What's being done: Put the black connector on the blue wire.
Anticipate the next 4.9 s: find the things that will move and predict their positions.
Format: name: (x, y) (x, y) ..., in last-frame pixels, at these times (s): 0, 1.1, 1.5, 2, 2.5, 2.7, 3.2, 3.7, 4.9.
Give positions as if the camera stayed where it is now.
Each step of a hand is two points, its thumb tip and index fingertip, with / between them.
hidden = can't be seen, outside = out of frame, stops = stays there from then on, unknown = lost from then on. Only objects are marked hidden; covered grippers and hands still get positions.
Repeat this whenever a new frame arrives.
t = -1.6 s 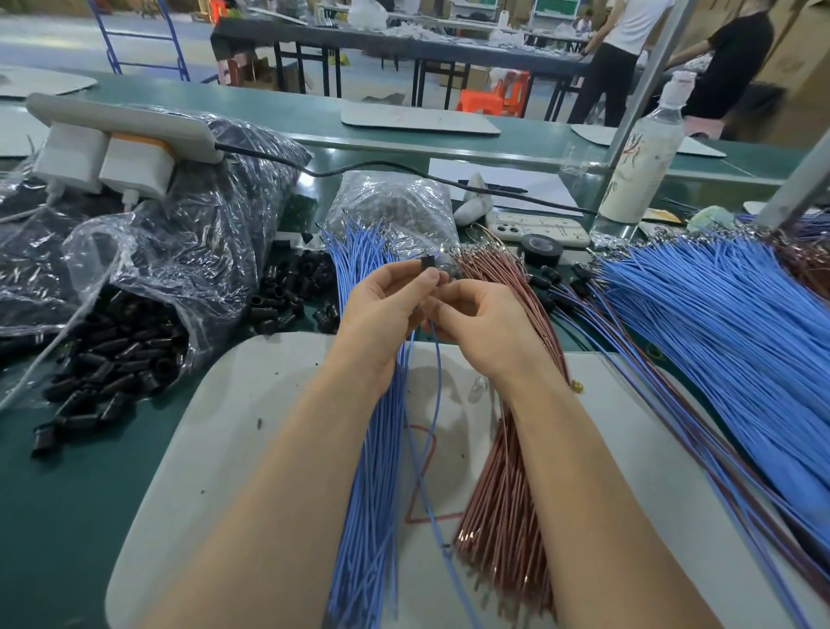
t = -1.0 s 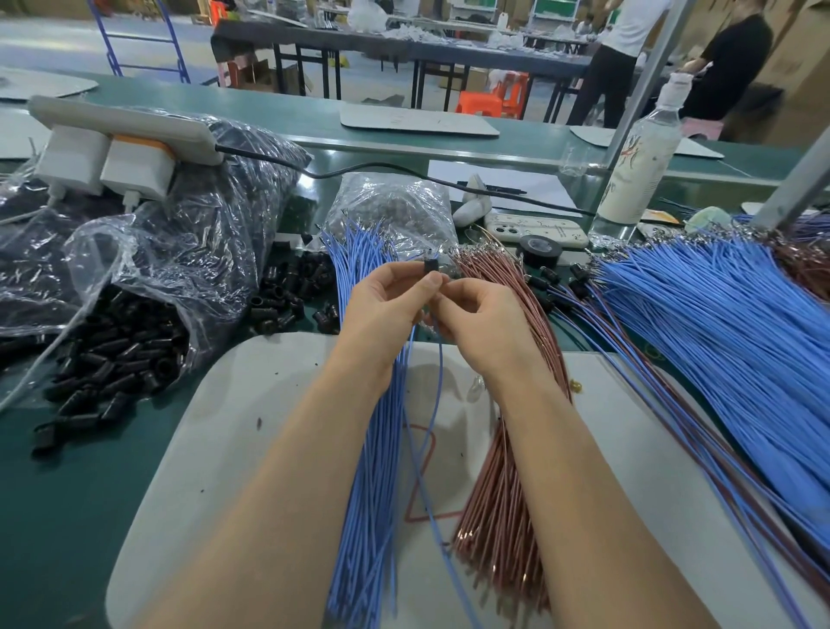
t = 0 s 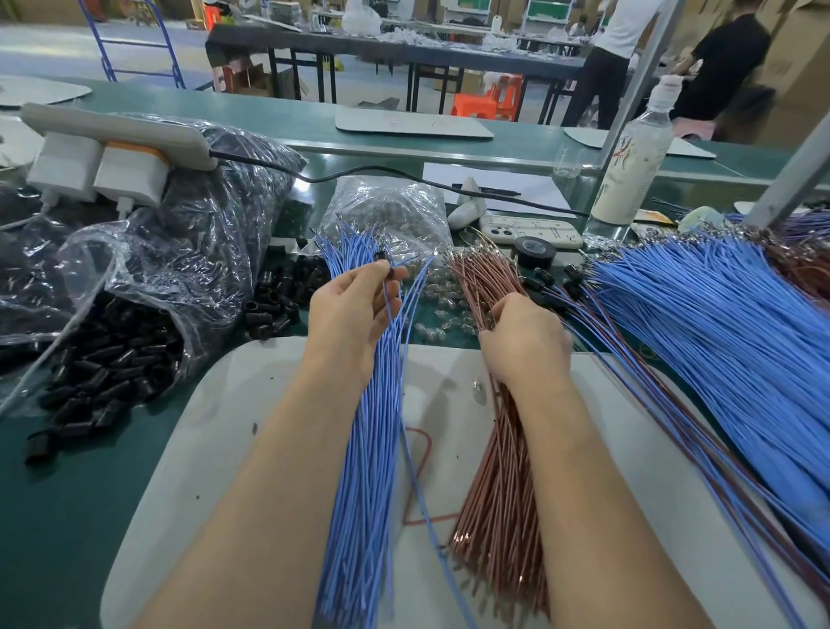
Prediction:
black connector: (381, 257) (416, 257) (449, 285) (453, 282) (462, 297) (456, 288) (453, 293) (448, 291) (441, 300)
single blue wire: (393, 409) (428, 422) (437, 437) (438, 438) (433, 441) (436, 439) (429, 439) (415, 432) (394, 440)
single brown wire: hidden (479, 403) (557, 217) (597, 226) (580, 223) (577, 223) (584, 227) (581, 231) (568, 229)
left hand: (386, 263)/(394, 267) (417, 269)/(427, 259) (449, 295)/(451, 285) (454, 295)/(456, 287) (460, 305)/(462, 297) (453, 299)/(457, 292) (452, 302)/(454, 294) (452, 299)/(456, 291) (442, 303)/(445, 296)
right hand: (486, 329)/(497, 308) (427, 333)/(421, 347) (526, 249)/(516, 246) (542, 241)/(535, 237) (483, 273)/(477, 265) (487, 273)/(477, 261) (503, 261)/(486, 256) (496, 261)/(477, 259) (466, 287)/(459, 293)

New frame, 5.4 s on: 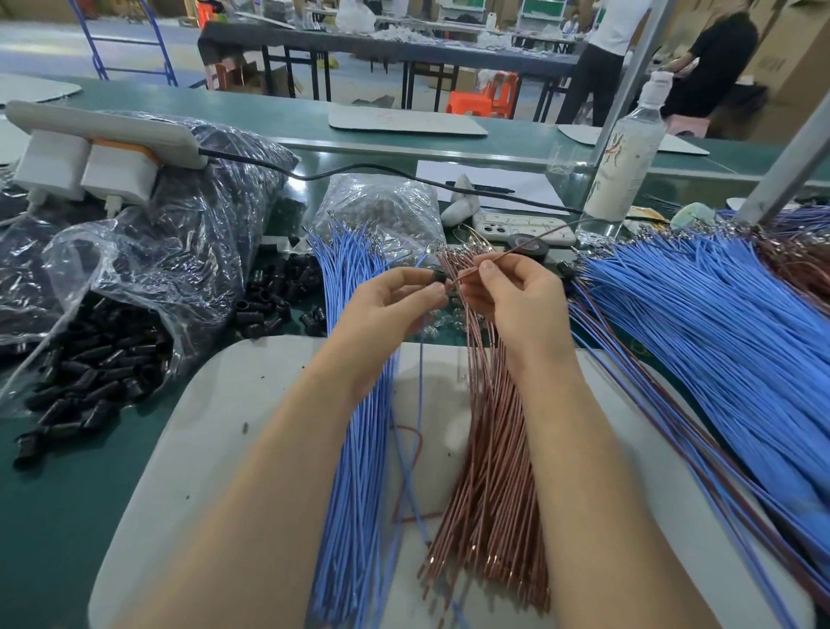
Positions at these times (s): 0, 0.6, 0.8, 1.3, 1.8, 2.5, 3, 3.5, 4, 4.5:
black connector: (440, 276) (445, 289) (443, 288) (443, 296) (439, 295) (435, 276) (429, 268) (455, 295) (442, 294) (442, 295)
single blue wire: (419, 434) (414, 437) (413, 438) (405, 435) (389, 435) (422, 430) (425, 428) (422, 440) (414, 440) (407, 439)
single brown wire: (569, 226) (569, 233) (578, 235) (570, 223) (570, 237) (569, 233) (568, 234) (573, 231) (591, 222) (574, 225)
left hand: (441, 290)/(441, 283) (447, 299)/(450, 293) (445, 297)/(446, 291) (445, 304)/(453, 296) (444, 300)/(451, 294) (436, 284)/(439, 281) (430, 275)/(437, 274) (454, 302)/(459, 299) (451, 304)/(451, 296) (447, 303)/(451, 296)
right hand: (484, 265)/(472, 263) (476, 263)/(469, 262) (491, 258)/(484, 259) (478, 259)/(470, 257) (472, 261)/(467, 268) (491, 262)/(479, 259) (486, 261)/(474, 258) (484, 264)/(479, 268) (510, 243)/(503, 242) (492, 244)/(482, 246)

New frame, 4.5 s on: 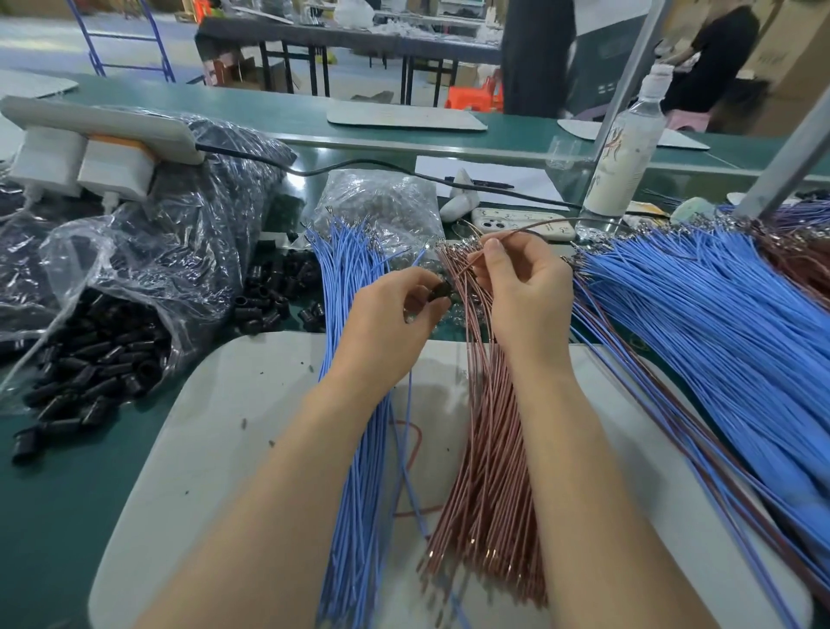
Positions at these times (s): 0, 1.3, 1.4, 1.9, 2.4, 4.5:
black connector: (441, 291) (439, 273) (441, 275) (435, 284) (438, 284) (386, 252)
single blue wire: (406, 434) (416, 429) (419, 429) (407, 433) (406, 432) (383, 415)
single brown wire: (573, 219) (568, 255) (570, 253) (562, 242) (568, 238) (385, 427)
left hand: (446, 298)/(450, 291) (439, 284)/(442, 281) (442, 287)/(446, 283) (436, 290)/(443, 291) (441, 293)/(438, 287) (390, 259)/(397, 258)
right hand: (491, 239)/(480, 241) (465, 268)/(459, 267) (462, 272)/(454, 273) (465, 272)/(454, 267) (490, 256)/(484, 258) (378, 307)/(372, 319)

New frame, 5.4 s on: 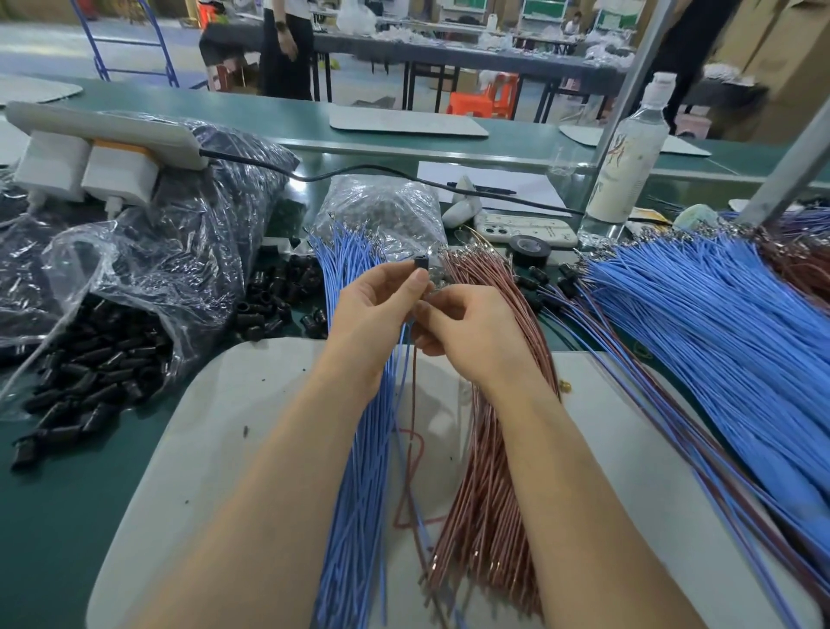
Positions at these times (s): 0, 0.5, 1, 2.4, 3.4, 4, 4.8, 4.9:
black connector: (421, 263) (420, 263) (434, 271) (432, 277) (395, 258) (394, 257) (428, 283) (430, 283)
small metal spring: hidden hidden hidden hidden hidden (446, 304) (439, 270) (442, 267)
left hand: (420, 269)/(422, 264) (417, 272)/(424, 269) (432, 278)/(444, 268) (434, 287)/(443, 267) (399, 268)/(402, 250) (399, 265)/(402, 251) (425, 295)/(437, 276) (425, 296)/(441, 278)
right hand: (425, 299)/(417, 310) (419, 308)/(412, 318) (442, 291)/(435, 289) (449, 289)/(435, 279) (411, 324)/(411, 310) (471, 305)/(449, 297) (447, 273)/(433, 255) (448, 273)/(441, 257)

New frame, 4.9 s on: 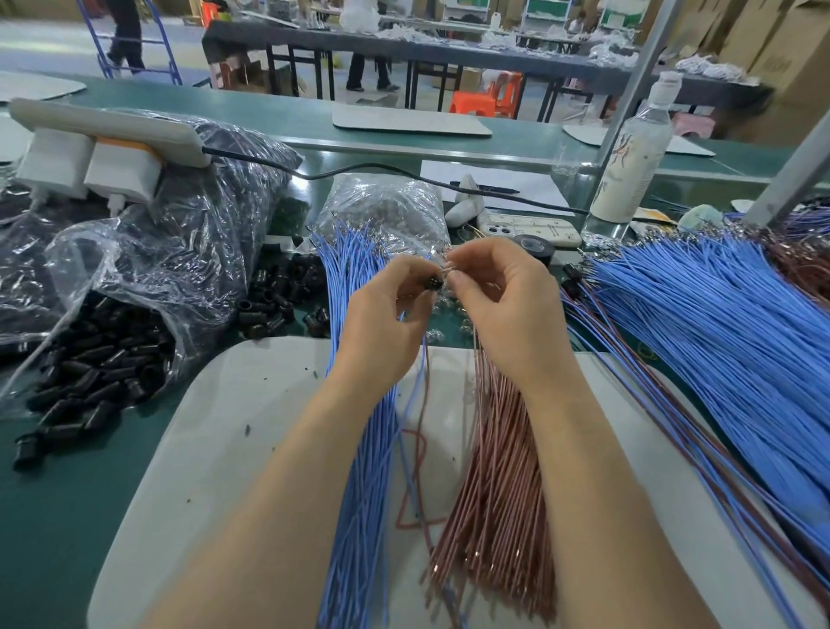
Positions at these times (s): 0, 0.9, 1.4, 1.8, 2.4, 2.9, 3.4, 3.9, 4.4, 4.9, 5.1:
black connector: (433, 283) (452, 287) (450, 295) (437, 286) (437, 289) (446, 292) (449, 295) (451, 298) (445, 304) (446, 303) (439, 293)
single blue wire: (401, 418) (385, 433) (383, 431) (400, 427) (400, 425) (390, 433) (378, 435) stops
single brown wire: (419, 428) (393, 453) (393, 451) (406, 440) (401, 442) (400, 444) (378, 448) (379, 450) (377, 453) (374, 455) (369, 454)
small metal spring: (446, 266) (461, 271) (453, 282) (473, 266) (452, 277) (455, 281) (457, 285) (459, 289) (452, 294) (469, 289) (461, 288)
left hand: (428, 295)/(445, 277) (449, 294)/(459, 290) (449, 303)/(457, 300) (436, 296)/(443, 283) (435, 302)/(447, 286) (444, 303)/(458, 287) (442, 304)/(450, 299) (445, 306)/(452, 303) (440, 311)/(448, 308) (446, 309)/(449, 303) (437, 304)/(447, 292)
right hand: (452, 273)/(445, 256) (468, 268)/(466, 259) (457, 279)/(455, 273) (475, 266)/(480, 271) (456, 279)/(454, 268) (460, 278)/(458, 274) (458, 282)/(457, 280) (460, 279)/(462, 282) (451, 286)/(452, 293) (470, 281)/(469, 287) (467, 287)/(461, 282)

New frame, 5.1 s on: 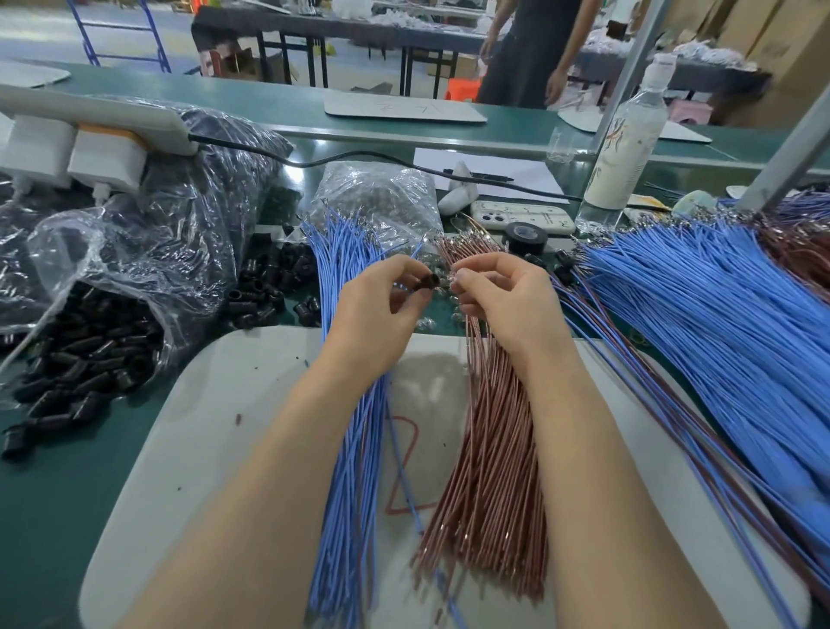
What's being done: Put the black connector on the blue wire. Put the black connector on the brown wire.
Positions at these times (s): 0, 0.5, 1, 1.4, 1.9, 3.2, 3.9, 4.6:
left hand: (428, 291)/(437, 279) (423, 290)/(433, 276) (428, 289)/(445, 276) (440, 286)/(443, 286) (431, 280)/(433, 282) (390, 159)/(400, 162) (239, 227)/(241, 216) (373, 223)/(378, 211)
right hand: (458, 274)/(452, 268) (444, 268)/(437, 257) (445, 272)/(429, 264) (451, 260)/(453, 263) (440, 255)/(434, 257) (392, 274)/(379, 281) (321, 298)/(311, 290) (387, 240)/(394, 237)

